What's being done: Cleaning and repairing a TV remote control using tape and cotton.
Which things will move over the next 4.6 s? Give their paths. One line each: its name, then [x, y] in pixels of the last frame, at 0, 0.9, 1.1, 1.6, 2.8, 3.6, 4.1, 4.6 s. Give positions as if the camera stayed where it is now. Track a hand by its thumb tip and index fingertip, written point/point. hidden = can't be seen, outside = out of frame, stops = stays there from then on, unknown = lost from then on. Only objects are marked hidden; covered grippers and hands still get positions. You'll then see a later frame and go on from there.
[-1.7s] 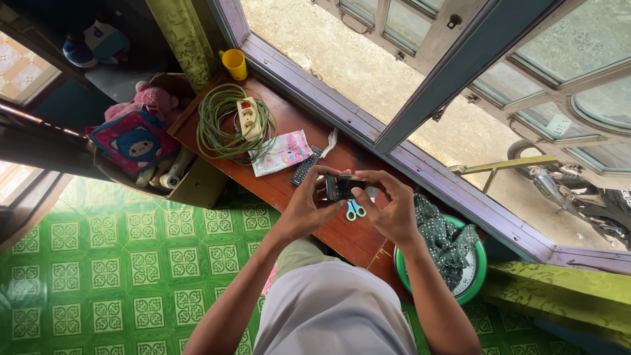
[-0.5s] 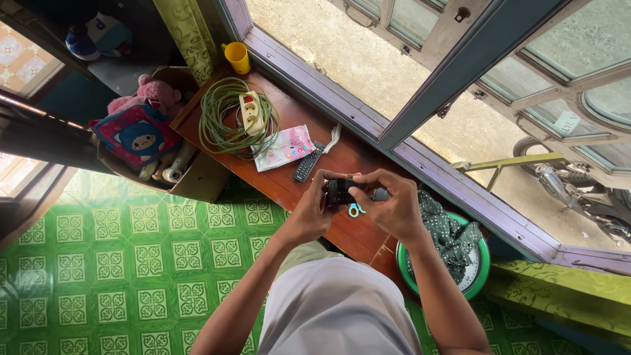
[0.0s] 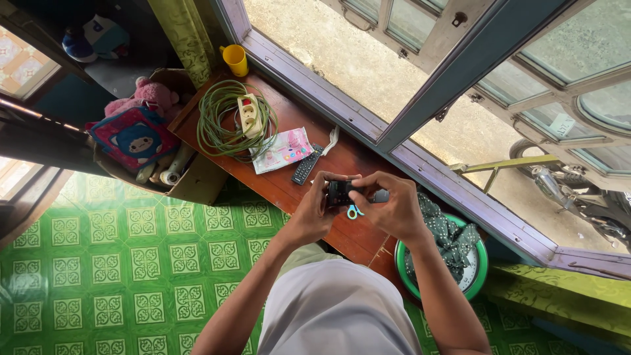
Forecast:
black TV remote with colored buttons: [353, 192] [347, 189] [346, 190] [332, 184] [311, 157] [315, 150] [326, 140] [329, 145]
strip of black tape: [345, 190] [342, 193] [341, 189] [327, 186] [305, 152] [308, 154] [326, 142] [327, 140]
left hand: [342, 210]/[345, 182] [337, 205]/[338, 178] [336, 206]/[338, 179] [321, 201]/[323, 172] [304, 171]/[305, 143] [306, 165]/[307, 139] [313, 157]/[319, 125] [315, 160]/[326, 128]
right hand: [353, 193]/[356, 182] [350, 201]/[352, 190] [349, 192]/[353, 183] [335, 191]/[339, 181] [310, 164]/[314, 149] [312, 166]/[314, 153] [331, 154]/[334, 136] [330, 150]/[334, 136]

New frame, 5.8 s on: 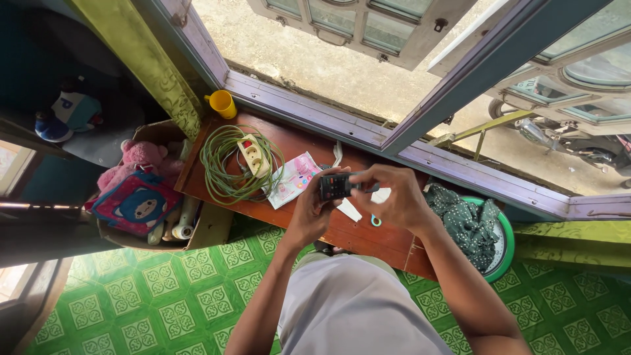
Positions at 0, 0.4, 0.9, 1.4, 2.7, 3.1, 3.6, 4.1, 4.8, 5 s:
black TV remote with colored buttons: [348, 184] [349, 185] [347, 183] [346, 183] [345, 186] [349, 187] [358, 185] [362, 191] [386, 206] [393, 207]
strip of black tape: [346, 185] [349, 181] [347, 179] [346, 179] [347, 193] [352, 194] [363, 194] [368, 190] [396, 202] [403, 207]
left hand: [342, 202]/[340, 170] [341, 205]/[340, 172] [340, 202]/[338, 169] [340, 203]/[337, 170] [338, 202]/[336, 169] [343, 205]/[341, 169] [354, 204]/[347, 165] [360, 209]/[355, 174] [382, 226]/[380, 189] [388, 225]/[383, 190]
right hand: [356, 189]/[355, 175] [355, 184]/[356, 171] [354, 182]/[355, 170] [351, 184]/[353, 173] [355, 202]/[352, 190] [358, 201]/[356, 189] [369, 204]/[365, 192] [378, 192]/[380, 181] [403, 210]/[401, 199] [411, 210]/[410, 200]

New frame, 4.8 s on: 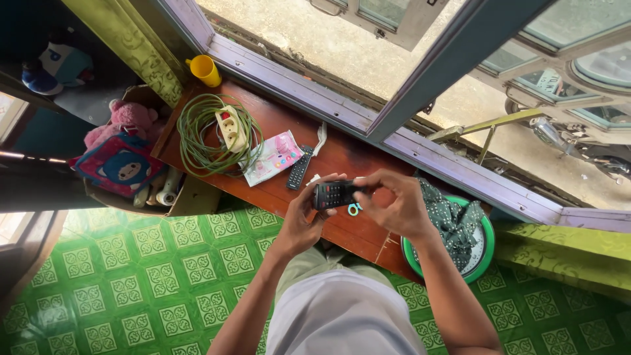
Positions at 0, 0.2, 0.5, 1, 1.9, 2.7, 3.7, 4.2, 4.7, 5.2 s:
black TV remote with colored buttons: [342, 193] [348, 196] [348, 193] [352, 193] [348, 201] [338, 205] [337, 207] [338, 209] [335, 209] [327, 206]
strip of black tape: [350, 190] [355, 196] [362, 195] [361, 202] [357, 209] [356, 202] [354, 203] [358, 201] [359, 203] [352, 196]
left hand: [336, 213]/[337, 175] [341, 214]/[340, 176] [341, 211]/[338, 174] [346, 211]/[343, 174] [344, 219]/[336, 183] [336, 222]/[328, 188] [333, 223]/[327, 190] [334, 227]/[328, 194] [331, 227]/[321, 191] [323, 223]/[313, 188]
right hand: [356, 200]/[356, 188] [364, 201]/[364, 190] [370, 206]/[369, 195] [369, 210]/[367, 198] [370, 217]/[365, 205] [364, 212]/[362, 201] [361, 211]/[364, 201] [364, 207]/[368, 197] [367, 205]/[374, 207] [360, 200]/[361, 193]

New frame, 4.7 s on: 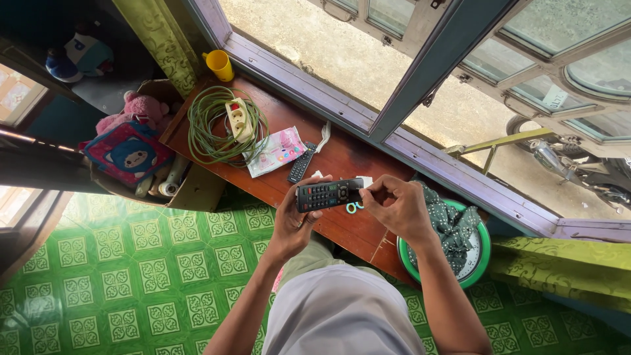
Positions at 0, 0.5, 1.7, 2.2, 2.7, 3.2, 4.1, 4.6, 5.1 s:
black TV remote with colored buttons: [329, 194] [322, 190] [306, 157] [302, 154] [299, 150] [299, 147] [296, 140] stops
strip of black tape: [354, 192] [347, 184] [327, 159] [326, 158] [318, 154] [310, 155] [317, 148] [312, 150] [330, 143]
left hand: [324, 211]/[318, 176] [317, 206]/[310, 172] [293, 168]/[298, 137] [289, 165]/[293, 135] [290, 163]/[292, 135] [291, 159]/[293, 132] [286, 153]/[283, 125] stops
right hand: [362, 195]/[368, 198] [354, 187]/[356, 182] [334, 165]/[339, 158] [334, 164]/[338, 154] [323, 159]/[328, 154] [316, 162]/[318, 152] [323, 156]/[326, 146] [316, 157]/[319, 150] [340, 146]/[344, 141]

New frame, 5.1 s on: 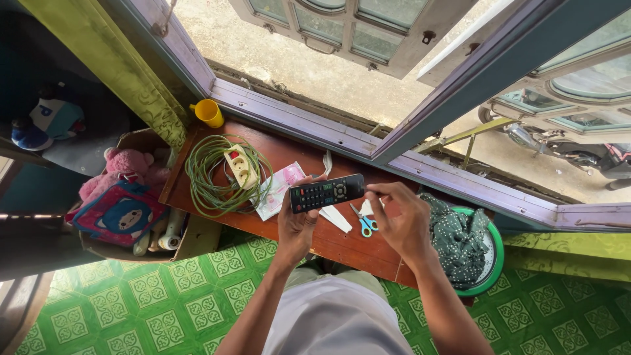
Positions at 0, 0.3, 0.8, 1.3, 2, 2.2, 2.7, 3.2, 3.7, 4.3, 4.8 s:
black TV remote with colored buttons: [327, 193] [325, 196] [330, 195] [340, 196] [345, 196] [348, 197] [356, 205] [372, 228] [376, 244] [379, 250] [379, 252]
strip of black tape: [359, 190] [356, 190] [355, 199] [351, 200] [357, 194] [357, 198] [365, 204] [388, 212] [394, 227] [390, 232] [393, 240]
left hand: [320, 210]/[309, 178] [314, 208]/[307, 176] [318, 206]/[310, 174] [336, 209]/[327, 178] [349, 212]/[337, 178] [350, 212]/[339, 179] [363, 217]/[352, 187] [372, 232]/[367, 200] [363, 232]/[379, 227] [374, 236]/[382, 221] [378, 237]/[382, 223]
right hand: [370, 193]/[373, 186] [362, 195]/[365, 189] [358, 207]/[361, 192] [354, 206]/[357, 191] [363, 201]/[364, 185] [361, 203]/[362, 189] [371, 212]/[371, 199] [391, 220]/[394, 200] [395, 233]/[396, 221] [394, 238]/[395, 225] [396, 249]/[396, 235]

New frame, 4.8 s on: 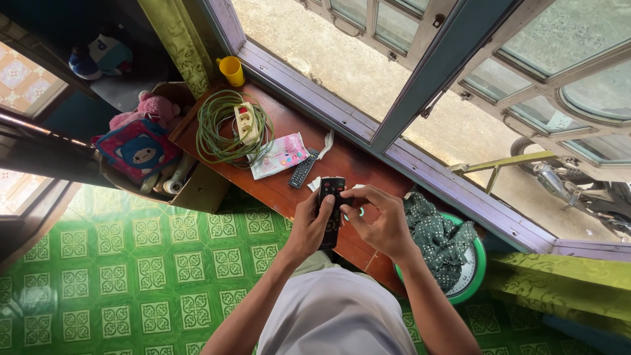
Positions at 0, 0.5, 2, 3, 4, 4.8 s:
black TV remote with colored buttons: [330, 213] [331, 211] [325, 211] [322, 213] [317, 210] [301, 193]
strip of black tape: [342, 200] [344, 198] [341, 199] [340, 200] [332, 197] [308, 172]
left hand: [332, 197]/[342, 189] [336, 198]/[341, 196] [337, 205]/[339, 195] [334, 203]/[339, 198] [328, 207]/[331, 192] [271, 181]/[312, 169]
right hand: [344, 210]/[346, 196] [347, 205]/[350, 191] [348, 203]/[350, 200] [346, 207]/[348, 203] [338, 202]/[340, 196] [321, 182]/[316, 173]

